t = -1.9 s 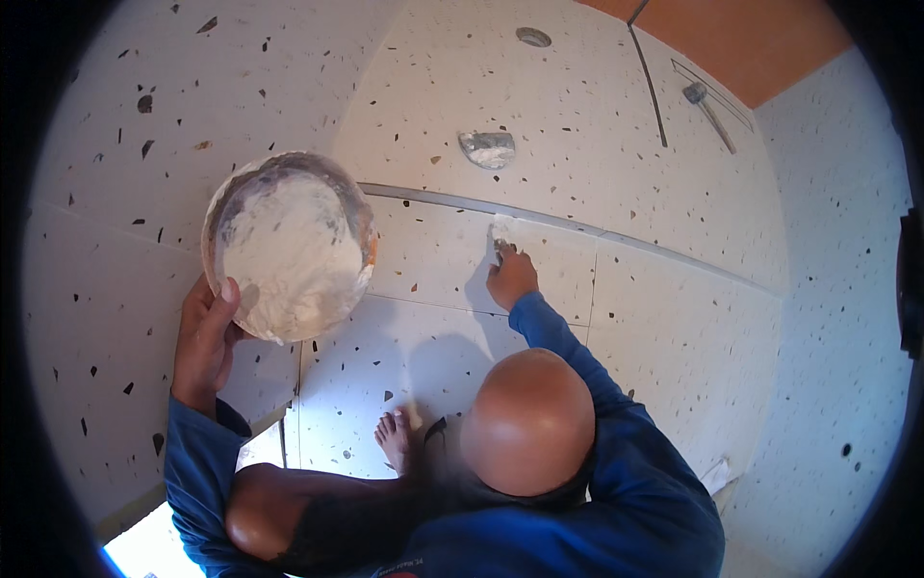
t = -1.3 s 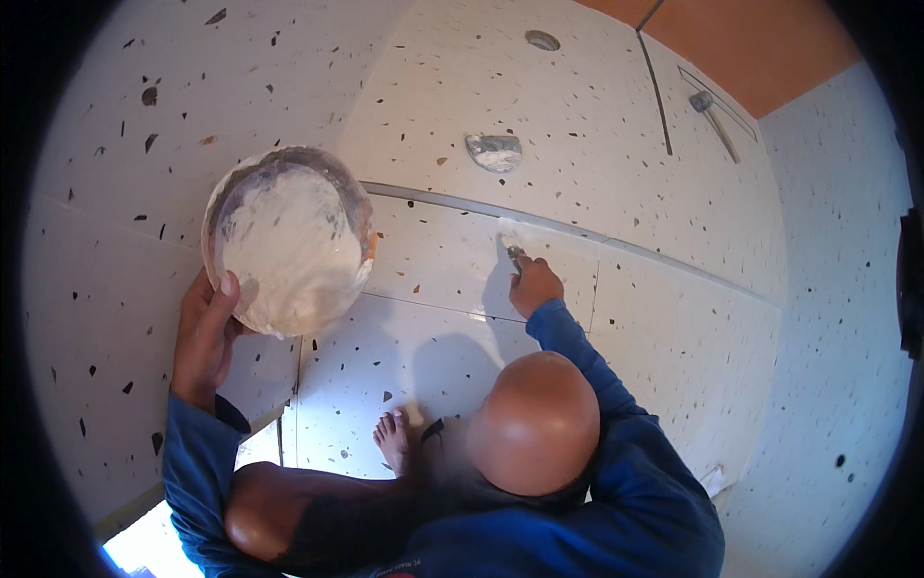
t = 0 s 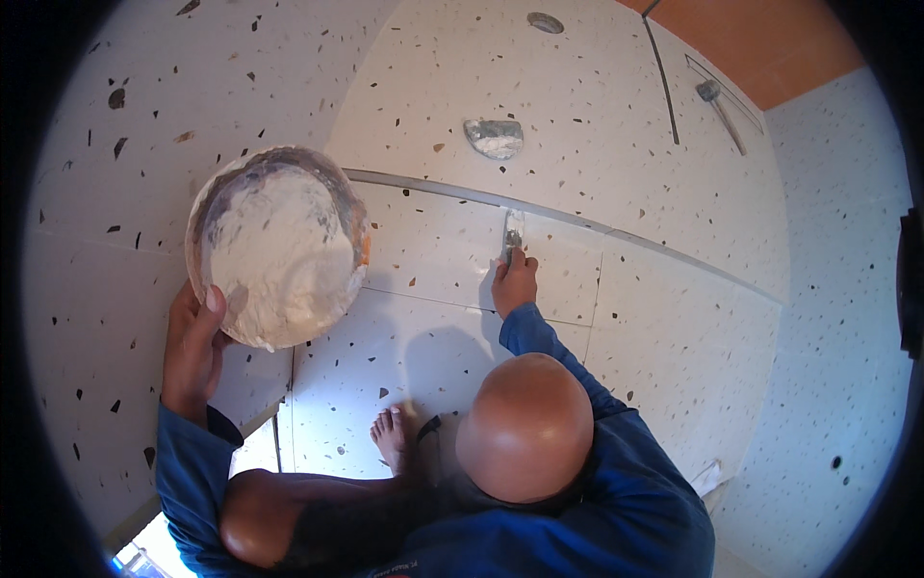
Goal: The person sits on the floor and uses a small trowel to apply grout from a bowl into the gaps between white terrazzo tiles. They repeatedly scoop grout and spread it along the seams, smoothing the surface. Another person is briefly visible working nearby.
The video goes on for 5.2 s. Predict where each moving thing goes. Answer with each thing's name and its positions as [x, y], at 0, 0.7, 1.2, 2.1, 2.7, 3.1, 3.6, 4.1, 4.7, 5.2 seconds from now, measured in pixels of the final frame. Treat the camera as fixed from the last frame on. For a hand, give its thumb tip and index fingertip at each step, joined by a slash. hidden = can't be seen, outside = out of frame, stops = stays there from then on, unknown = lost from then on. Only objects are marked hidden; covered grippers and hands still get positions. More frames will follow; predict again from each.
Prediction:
round bowl of white grout: [277, 247] [275, 244] [273, 241] [277, 237] [272, 239] [283, 245] [282, 240] [342, 234] [359, 238] [252, 205]
small trowel with green handle: [513, 240] [510, 241] [540, 229] [604, 237] [506, 238] [495, 232] [499, 246] [447, 280] [456, 331] [536, 236]
right hand: [502, 267]/[515, 251] [505, 263]/[515, 246] [559, 247]/[551, 234] [626, 248]/[613, 237] [501, 267]/[510, 243] [480, 259]/[494, 241] [500, 263]/[504, 241] [492, 292]/[464, 264] [490, 338]/[470, 319] [558, 251]/[546, 238]

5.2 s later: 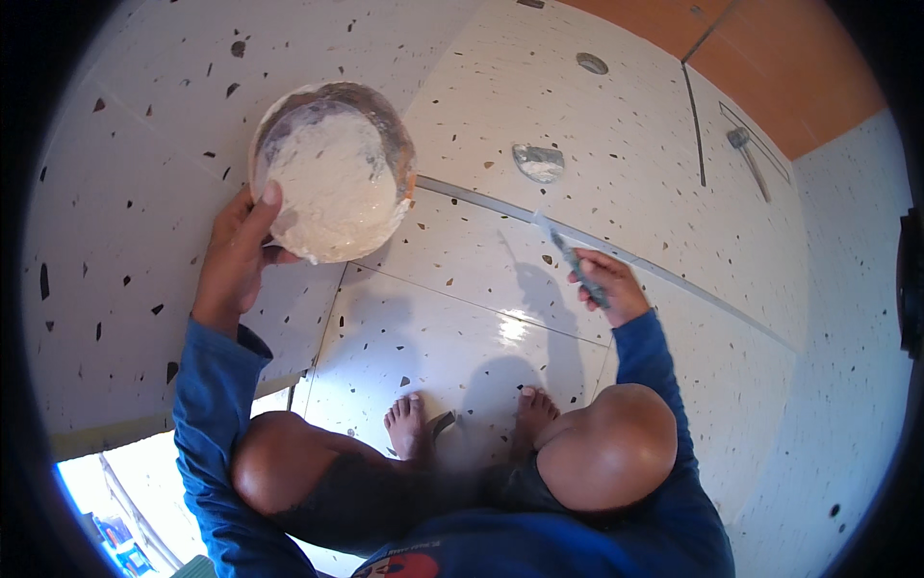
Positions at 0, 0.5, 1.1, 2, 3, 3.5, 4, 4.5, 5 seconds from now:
round bowl of white grout: [333, 172] [334, 198] [339, 195] [333, 187] [338, 128] [343, 118] [363, 122] [315, 135] [312, 139]
small trowel with green handle: [566, 250] [521, 246] [507, 241] [527, 230] [580, 244] [509, 257] [493, 236] [486, 245] [500, 241]
left hand: [274, 181]/[292, 182] [268, 211]/[281, 204] [266, 217]/[282, 206] [267, 209]/[284, 204] [264, 138]/[309, 141] [252, 135]/[301, 131] [246, 131]/[297, 133] [228, 162]/[265, 152] unknown
right hand: [584, 264]/[574, 254] [507, 269]/[523, 254] [498, 265]/[514, 248] [542, 245]/[540, 237] [603, 252]/[588, 246] [507, 280]/[518, 256] [471, 257]/[489, 245] [471, 263]/[484, 256] [489, 255]/[499, 251]

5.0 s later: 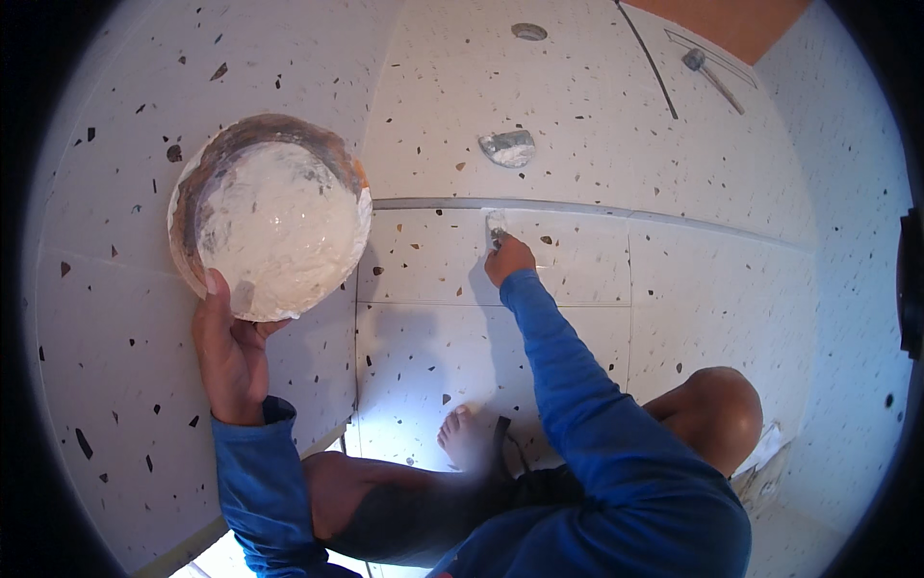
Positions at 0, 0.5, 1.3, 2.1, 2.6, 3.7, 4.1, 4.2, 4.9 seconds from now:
round bowl of white grout: [280, 212] [278, 218] [283, 197] [292, 207] [287, 202] [296, 202] [301, 205] [305, 202] [301, 210]
small trowel with green handle: [498, 236] [479, 243] [589, 220] [586, 220] [570, 225] [540, 223] [639, 241] [640, 248] [618, 245]
right hand: [491, 253]/[499, 245] [479, 260]/[485, 246] [603, 229]/[599, 222] [606, 224]/[602, 221] [592, 237]/[584, 227] [566, 231]/[557, 225] [650, 251]/[644, 245] [650, 263]/[647, 254] [615, 268]/[622, 254]

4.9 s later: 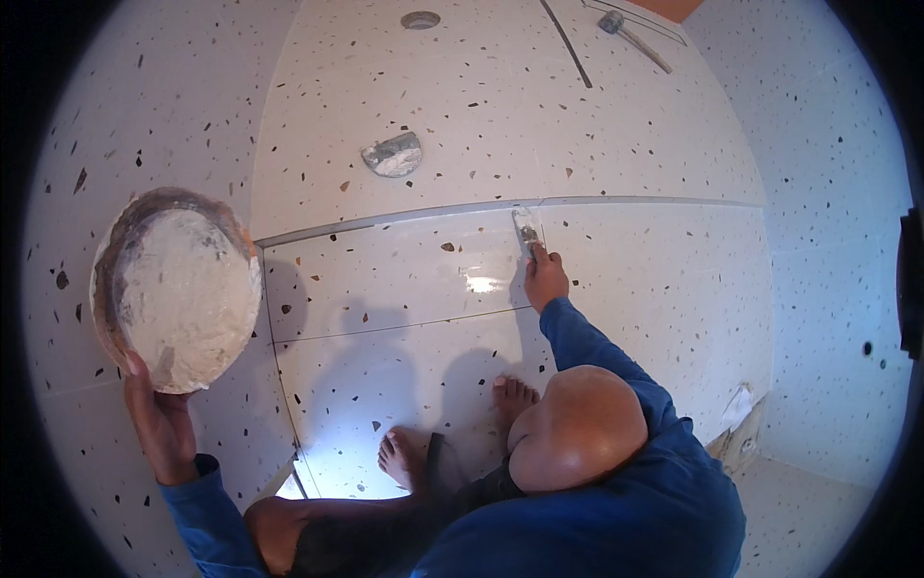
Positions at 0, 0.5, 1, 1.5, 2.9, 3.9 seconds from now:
round bowl of white grout: [176, 289] [182, 284] [184, 282] [186, 281] [225, 291] [259, 323]
small trowel with green handle: [530, 237] [536, 233] [483, 239] [510, 225] [426, 256] [386, 339]
left hand: [125, 356]/[143, 325] [128, 351]/[150, 320] [129, 352]/[149, 320] [132, 349]/[151, 318] [187, 336]/[203, 316] [221, 334]/[237, 325]
right hand: [530, 262]/[536, 245] [535, 256]/[541, 244] [501, 259]/[498, 244] [535, 239]/[526, 228] [445, 269]/[430, 255] [418, 333]/[398, 326]

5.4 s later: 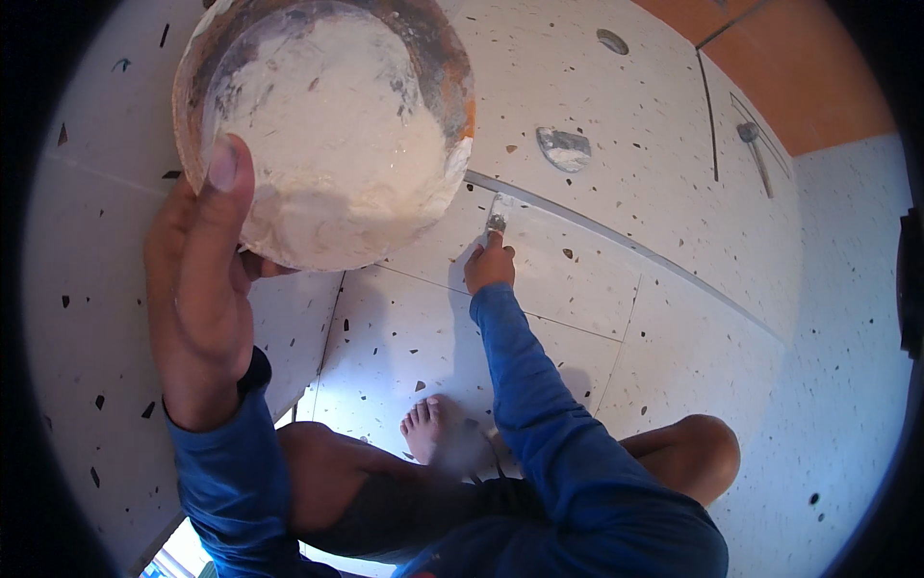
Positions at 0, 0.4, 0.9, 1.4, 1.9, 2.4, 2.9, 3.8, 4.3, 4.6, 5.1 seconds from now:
round bowl of white grout: [325, 123] [326, 115] [319, 109] [340, 128] [320, 116] [337, 129] [328, 130] [331, 124] [323, 133] [309, 168] [369, 399]
small trowel with green handle: [497, 224] [492, 219] [486, 235] [522, 216] [585, 232] [526, 216] [562, 228] [663, 271] [609, 283] [580, 291] [511, 255]
left hand: [215, 134]/[264, 140] [224, 130]/[279, 136] [223, 141]/[273, 131] [241, 148]/[288, 142] [227, 143]/[274, 135] [232, 157]/[256, 158] [207, 164]/[246, 153] [203, 166]/[242, 149] [209, 167]/[235, 150] [201, 208]/[229, 182] [327, 475]/[296, 412]
right hand: [478, 248]/[494, 238] [472, 248]/[492, 229] [481, 258]/[492, 242] [537, 234]/[536, 226] [604, 252]/[598, 238] [549, 237]/[541, 222] [585, 247]/[577, 235] [673, 283]/[667, 274] [615, 302]/[615, 293] [595, 302]/[577, 296] [505, 274]/[511, 249]

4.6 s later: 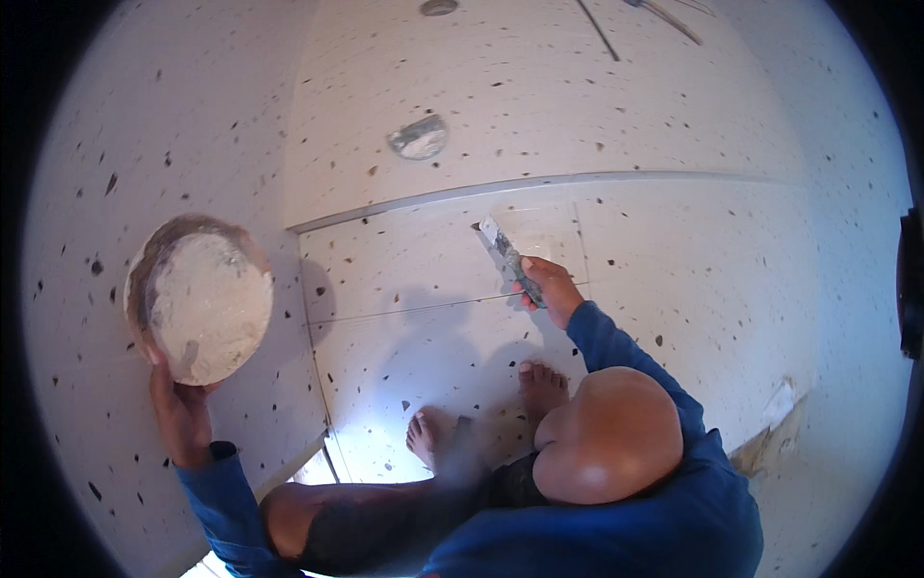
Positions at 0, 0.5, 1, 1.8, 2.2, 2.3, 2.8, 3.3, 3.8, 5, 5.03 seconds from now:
round bowl of white grout: [199, 299] [285, 427] [306, 477] [325, 437] [325, 408] [321, 408] [324, 425] [332, 422] [334, 419] [360, 448] [359, 447]
small trowel with green handle: [511, 257] [425, 259] [388, 242] [401, 260] [392, 335] [390, 386] [355, 443] [360, 439] [370, 413] [380, 239] [377, 239]
left hand: [150, 353]/[170, 328] [250, 477]/[259, 448] [286, 512]/[289, 490] [316, 466]/[316, 448] [308, 432]/[320, 415] [301, 430]/[317, 414] [299, 442]/[319, 418] [308, 440]/[327, 419] [310, 441]/[323, 424] [340, 470]/[340, 446] [340, 469]/[340, 446]
right hand: [527, 261]/[514, 262] [424, 279]/[426, 253] [382, 267]/[394, 240] [387, 258]/[397, 251] [401, 361]/[400, 334] [396, 408]/[393, 380] [358, 454]/[363, 434] [365, 444]/[367, 433] [377, 410]/[366, 403] [376, 267]/[385, 252] [376, 268]/[385, 253]

